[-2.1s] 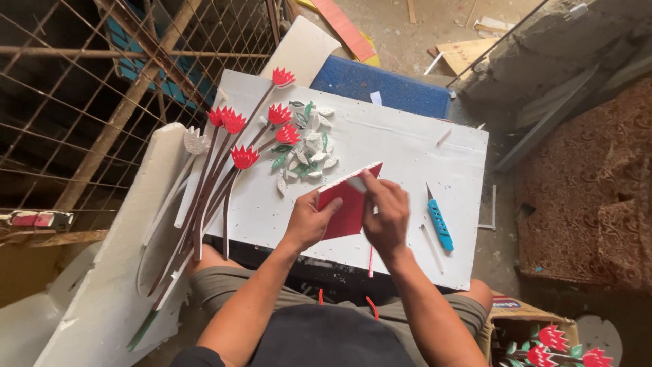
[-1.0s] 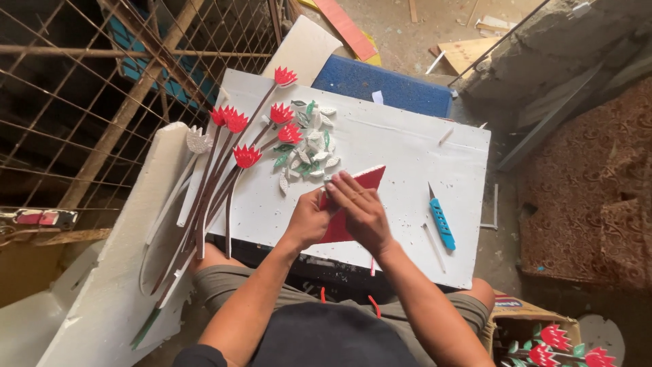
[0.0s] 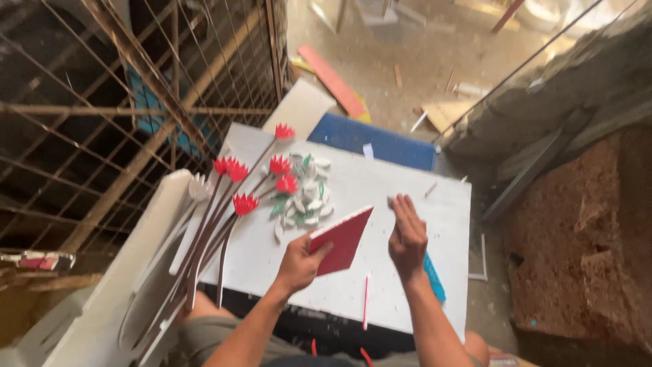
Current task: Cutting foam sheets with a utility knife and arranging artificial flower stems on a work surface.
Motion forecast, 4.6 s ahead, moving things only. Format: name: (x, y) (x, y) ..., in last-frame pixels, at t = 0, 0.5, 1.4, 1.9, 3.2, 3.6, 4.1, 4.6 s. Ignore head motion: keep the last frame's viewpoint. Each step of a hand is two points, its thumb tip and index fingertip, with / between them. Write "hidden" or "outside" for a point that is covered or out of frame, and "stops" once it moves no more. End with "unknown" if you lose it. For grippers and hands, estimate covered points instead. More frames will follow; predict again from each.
red foam sheet piece: (341, 243) (343, 234) (347, 227) (334, 244) (339, 233) (333, 241) (335, 251) (334, 251)
small dark sandpaper piece: (391, 202) hidden hidden hidden hidden hidden hidden (404, 208)
left hand: (334, 246)/(338, 242) (334, 238)/(340, 240) (333, 238)/(337, 242) (329, 243)/(336, 241) (329, 243)/(334, 244) (324, 248)/(332, 236) (329, 250)/(335, 252) (324, 253)/(325, 249)
right hand: (399, 215)/(390, 199) (348, 235)/(328, 227) (344, 237)/(322, 230) (355, 229)/(335, 217) (349, 240)/(326, 232) (396, 213)/(382, 202) (357, 230)/(339, 220) (412, 217)/(405, 202)

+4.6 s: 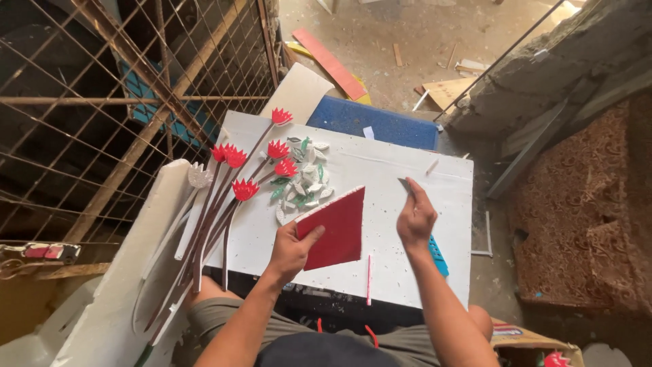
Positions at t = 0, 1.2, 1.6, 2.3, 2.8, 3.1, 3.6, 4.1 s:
red foam sheet piece: (334, 229) (335, 228) (330, 226) (334, 223) (330, 225) (355, 218) (326, 225) (326, 226)
small dark sandpaper piece: (404, 183) hidden hidden hidden (393, 184) (383, 187) (366, 191) (348, 196)
left hand: (325, 231)/(325, 227) (335, 226)/(336, 223) (331, 226)/(333, 226) (327, 222)/(329, 223) (318, 218)/(318, 213) (329, 222)/(328, 218) (324, 222)/(324, 224) (319, 223)/(320, 222)
right hand: (413, 192)/(406, 178) (347, 217)/(332, 198) (342, 221)/(325, 195) (368, 210)/(356, 184) (405, 199)/(394, 176) (319, 224)/(302, 198) (352, 222)/(335, 189) (365, 211)/(348, 189)

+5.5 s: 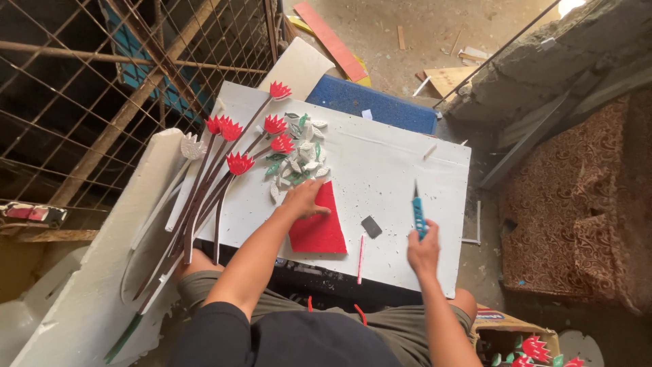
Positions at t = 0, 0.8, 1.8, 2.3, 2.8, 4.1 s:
red foam sheet piece: (319, 224) (318, 204) (317, 188) stops
blue utility knife: (419, 214) (358, 219) (355, 216) (347, 216) (347, 219) (346, 223)
left hand: (329, 213)/(323, 181) (336, 234)/(331, 202) (335, 217)/(335, 193) stops
right hand: (413, 232)/(425, 221) (354, 238)/(360, 230) (354, 232)/(355, 224) (349, 238)/(350, 219) (349, 239)/(349, 220) (348, 245)/(350, 226)

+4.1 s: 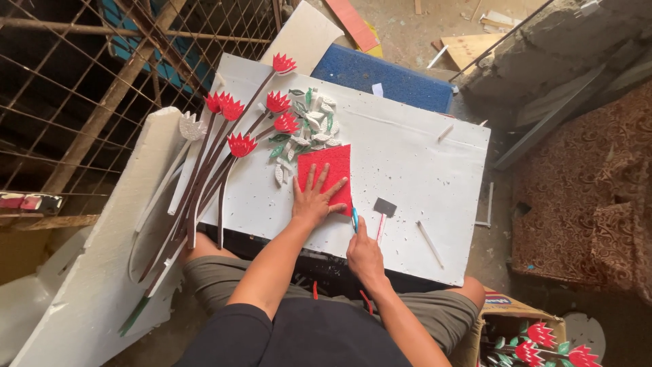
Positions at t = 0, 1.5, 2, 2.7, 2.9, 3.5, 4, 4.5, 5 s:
red foam sheet piece: (326, 177) (327, 176) (327, 175) (327, 176) (328, 176) (329, 178) (332, 184) (324, 189) (326, 194)
small dark sandpaper piece: (385, 207) (385, 207) (385, 207) (385, 207) (385, 207) (385, 207) (389, 206) (383, 183) (373, 164)
blue utility knife: (354, 217) (356, 226) (356, 228) (361, 251) (376, 228) (411, 192) (417, 202) stops
left hand: (345, 206)/(345, 180) (346, 204)/(345, 178) (346, 205)/(346, 178) (346, 206)/(342, 176) (347, 206)/(346, 179) (336, 202)/(335, 153) (336, 203)/(341, 149) (323, 193)/(312, 175) (316, 196)/(311, 186)
right hand: (356, 237)/(358, 218) (358, 247)/(359, 225) (358, 250)/(359, 227) (364, 275)/(366, 251) (376, 245)/(377, 226) (412, 210)/(419, 195) (386, 211)/(388, 208) (390, 188)/(383, 176) (374, 170)/(372, 158)

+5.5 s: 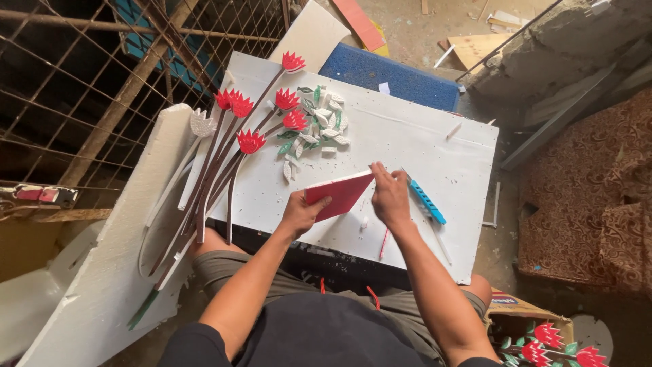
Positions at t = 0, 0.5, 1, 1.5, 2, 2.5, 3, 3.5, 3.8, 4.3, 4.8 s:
red foam sheet piece: (337, 195) (340, 198) (341, 195) (345, 191) (355, 175) (357, 173) (340, 190) (345, 178) (343, 177) (343, 178) (333, 165)
small dark sandpaper piece: (373, 167) (370, 171) (386, 162) (358, 167) (324, 174) (321, 170) hidden hidden hidden (397, 133) (410, 172)
left hand: (332, 201)/(330, 194) (335, 205)/(334, 202) (332, 205)/(331, 201) (340, 199)/(341, 197) (332, 195)/(337, 201) (332, 192)/(332, 198) (336, 197)/(334, 195) (339, 184)/(339, 189) (330, 183)/(332, 178) (327, 178)/(327, 162) (312, 165)/(306, 149)
right hand: (380, 182)/(371, 165) (380, 187)/(368, 167) (396, 179)/(385, 158) (369, 185)/(355, 164) (331, 194)/(323, 171) (327, 190)/(321, 167) (365, 180)/(354, 157) (366, 179)/(352, 150) (424, 167)/(416, 143) (397, 152)/(398, 131) (407, 186)/(410, 166)

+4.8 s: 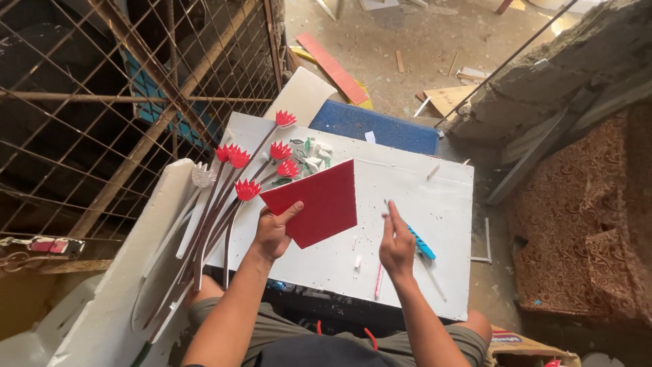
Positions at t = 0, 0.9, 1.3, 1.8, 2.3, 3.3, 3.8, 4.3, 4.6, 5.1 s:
red foam sheet piece: (318, 204) (343, 216) (333, 224) (329, 218) (343, 206) (325, 240) (321, 231) (317, 236) (325, 238) (323, 213)
small dark sandpaper piece: (387, 204) (377, 183) (365, 180) (349, 184) (307, 194) (348, 200) (367, 203) (374, 225) (371, 217) hidden
left hand: (298, 205)/(292, 191) (300, 209)/(313, 197) (333, 209)/(329, 206) (333, 210)/(332, 211) (328, 211)/(327, 217) (328, 221)/(330, 219) (321, 220)/(320, 217) (314, 220)/(312, 217) (323, 216)/(320, 209) (282, 158)/(294, 158)
right hand: (388, 218)/(389, 199) (387, 192)/(377, 177) (376, 192)/(367, 175) (355, 199)/(349, 182) (317, 217)/(307, 192) (323, 219)/(307, 204) (382, 213)/(366, 199) (389, 229)/(375, 224) (380, 224)/(375, 204) (367, 208)/(367, 193)

